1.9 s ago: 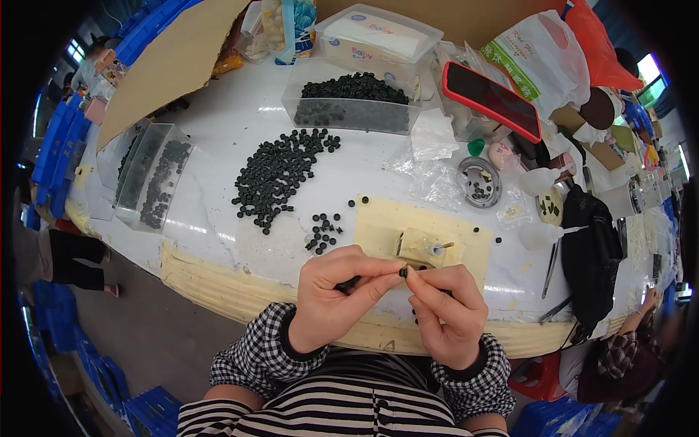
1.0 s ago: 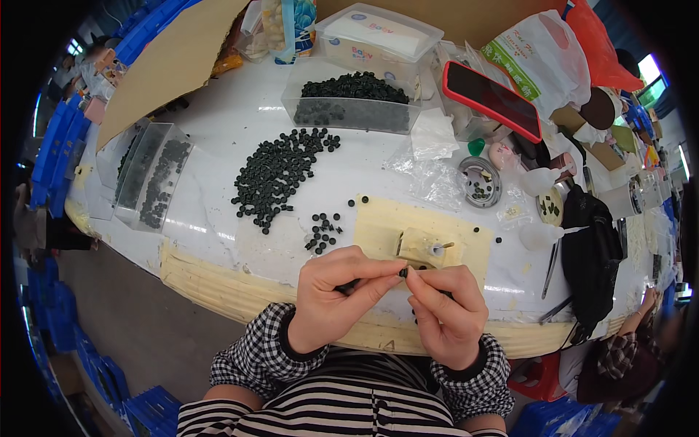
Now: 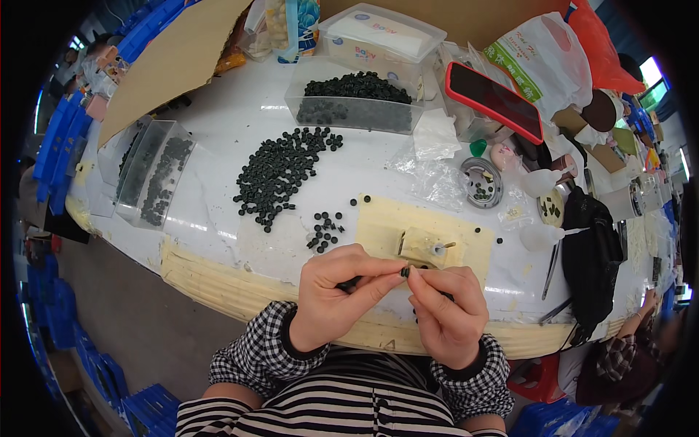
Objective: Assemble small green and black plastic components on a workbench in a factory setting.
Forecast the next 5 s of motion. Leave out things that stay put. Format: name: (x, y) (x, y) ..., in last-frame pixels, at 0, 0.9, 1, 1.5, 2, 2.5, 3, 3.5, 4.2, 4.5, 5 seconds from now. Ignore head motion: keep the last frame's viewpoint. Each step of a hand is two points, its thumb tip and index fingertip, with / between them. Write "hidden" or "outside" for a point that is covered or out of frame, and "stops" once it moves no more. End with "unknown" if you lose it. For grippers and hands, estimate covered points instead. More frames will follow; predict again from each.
small black plastic cap: (405, 271) (405, 274) (405, 274) (405, 274) (388, 258) hidden hidden hidden hidden hidden hidden
small black plastic cap: hidden hidden hidden hidden hidden hidden hidden (386, 279) (407, 287) stops
handful of black plastic parts: (348, 284) (351, 289) (351, 289) (349, 288) (335, 275) (319, 260) (363, 286) (364, 302) (367, 292) stops
left hand: (392, 280)/(401, 262) (394, 282)/(403, 261) (394, 282)/(403, 261) (393, 281)/(402, 260) (373, 270)/(379, 254) (317, 235)/(337, 221) (365, 260)/(396, 251) (373, 269)/(400, 276) (392, 281)/(406, 291) (392, 286)/(405, 286) (387, 280)/(408, 280)

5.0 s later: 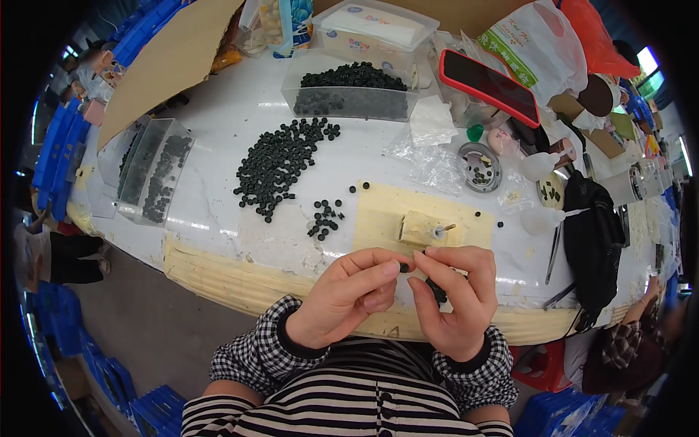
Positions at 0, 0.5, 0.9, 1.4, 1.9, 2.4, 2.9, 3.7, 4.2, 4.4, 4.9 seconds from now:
small black plastic cap: (404, 268) (406, 273) (398, 248) (406, 261) (408, 261) (400, 255) (399, 256) (404, 259) stops
handful of black plastic parts: (368, 273) (368, 272) (362, 255) (370, 262) (370, 263) (358, 261) (348, 268) (350, 274) stops
thin applicator pin with tan handle: (447, 227) (447, 227) (447, 227) (444, 257) (431, 257) (459, 231) (446, 227) stops
left hand: (388, 264)/(408, 264) (390, 269)/(410, 267) (386, 252)/(403, 242) (394, 264)/(411, 253) (394, 261)/(412, 251) (390, 261)/(403, 251) (394, 266)/(398, 246) (395, 269)/(401, 247) stops
right hand: (415, 278)/(419, 260) (424, 277)/(420, 258) (456, 234)/(462, 216) (460, 254)/(460, 246) (451, 253)/(447, 246) (471, 232)/(477, 228) (433, 272)/(434, 248) (410, 287)/(409, 257) stops

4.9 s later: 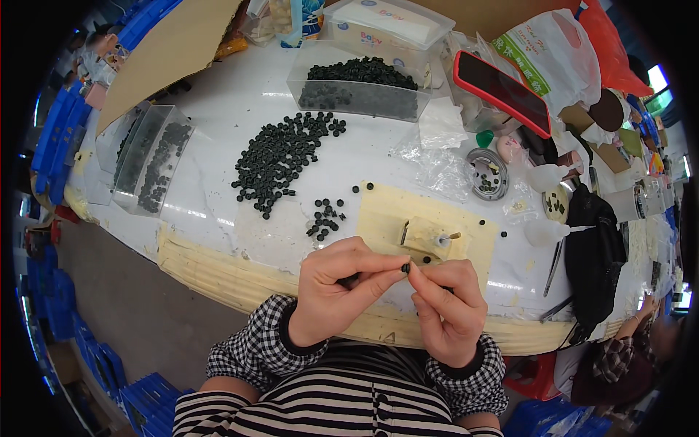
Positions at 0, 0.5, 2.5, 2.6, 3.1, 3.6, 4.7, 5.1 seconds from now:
handful of black plastic parts: (349, 280) (349, 280) (347, 282) (347, 282) (347, 280) (347, 280) (326, 255) (354, 272)
left hand: (394, 277)/(402, 259) (394, 277)/(404, 259) (394, 281)/(399, 261) (394, 280)/(400, 261) (395, 277)/(401, 260) (396, 278)/(402, 259) (326, 222)/(347, 213) (356, 241)/(385, 248)
right hand: (410, 294)/(410, 270) (410, 295)/(408, 270) (409, 297)/(405, 275) (410, 297)/(406, 274) (412, 294)/(408, 271) (411, 295)/(408, 272) (431, 284)/(434, 271) (427, 283)/(430, 272)

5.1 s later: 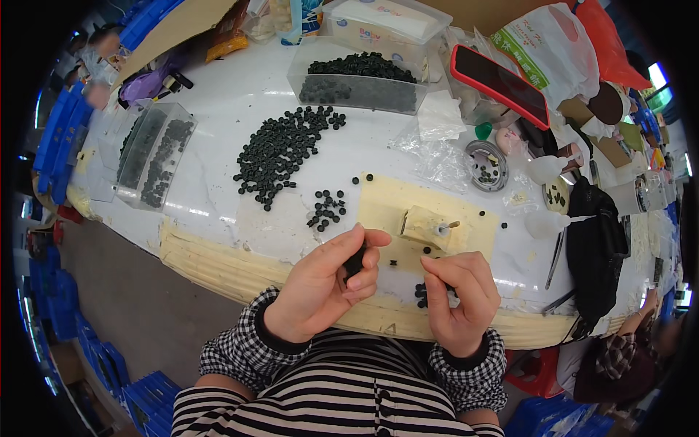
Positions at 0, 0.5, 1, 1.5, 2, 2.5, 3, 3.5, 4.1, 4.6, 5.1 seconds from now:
small black plastic cap: hidden (387, 255) (397, 265) (403, 271) (408, 275) (415, 273) hidden hidden hidden (412, 281) (437, 236)
handful of black plastic parts: (354, 261) (363, 276) (366, 264) (365, 270) (369, 271) (371, 268) hidden hidden hidden (366, 283) (393, 237)
left hand: (355, 230)/(385, 237) (374, 245)/(398, 244) (383, 262)/(398, 258) (390, 265)/(410, 269) (394, 269)/(409, 275) (397, 263)/(411, 277) (395, 282)/(407, 295) (385, 295)/(399, 305) (375, 289)/(386, 301) (395, 278)/(409, 286) (426, 237)/(441, 231)
right hand: (427, 273)/(430, 260) (424, 274)/(427, 262) (414, 279)/(416, 265) (411, 278)/(415, 267) (419, 281)/(422, 269) (426, 285)/(424, 273) (423, 293)/(420, 284) (409, 302)/(404, 292) (391, 302)/(387, 295) (422, 295)/(419, 282) (472, 275)/(480, 256)

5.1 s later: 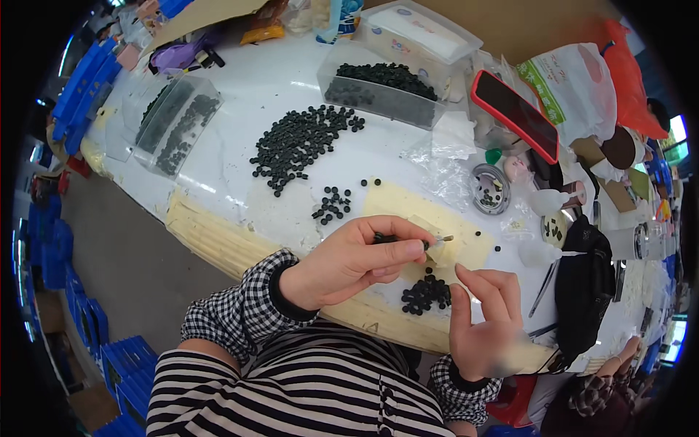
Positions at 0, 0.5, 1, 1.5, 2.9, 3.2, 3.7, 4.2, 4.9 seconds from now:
handful of black plastic parts: (384, 238) (378, 246) (377, 242) (373, 243) (379, 249) (379, 249) (378, 250) (380, 251) (365, 244)
thin applicator pin with tan handle: (446, 239) (446, 239) (446, 239) (446, 239) (450, 234) (448, 230) (456, 254) (445, 248) (449, 233)
left hand: (414, 244)/(430, 240) (409, 254)/(423, 247) (402, 246)/(420, 241) (408, 252)/(418, 242) (403, 249)/(418, 245) (400, 249)/(418, 243) (399, 251)/(419, 243) (402, 251)/(421, 242) (404, 249)/(413, 239)
right hand: (452, 287)/(462, 270) (425, 279)/(432, 251) (427, 276)/(433, 251) (418, 280)/(425, 252) (457, 245)/(465, 228) (455, 240)/(464, 226) (475, 253)/(479, 247) (466, 247)/(462, 238) (456, 237)/(466, 233)

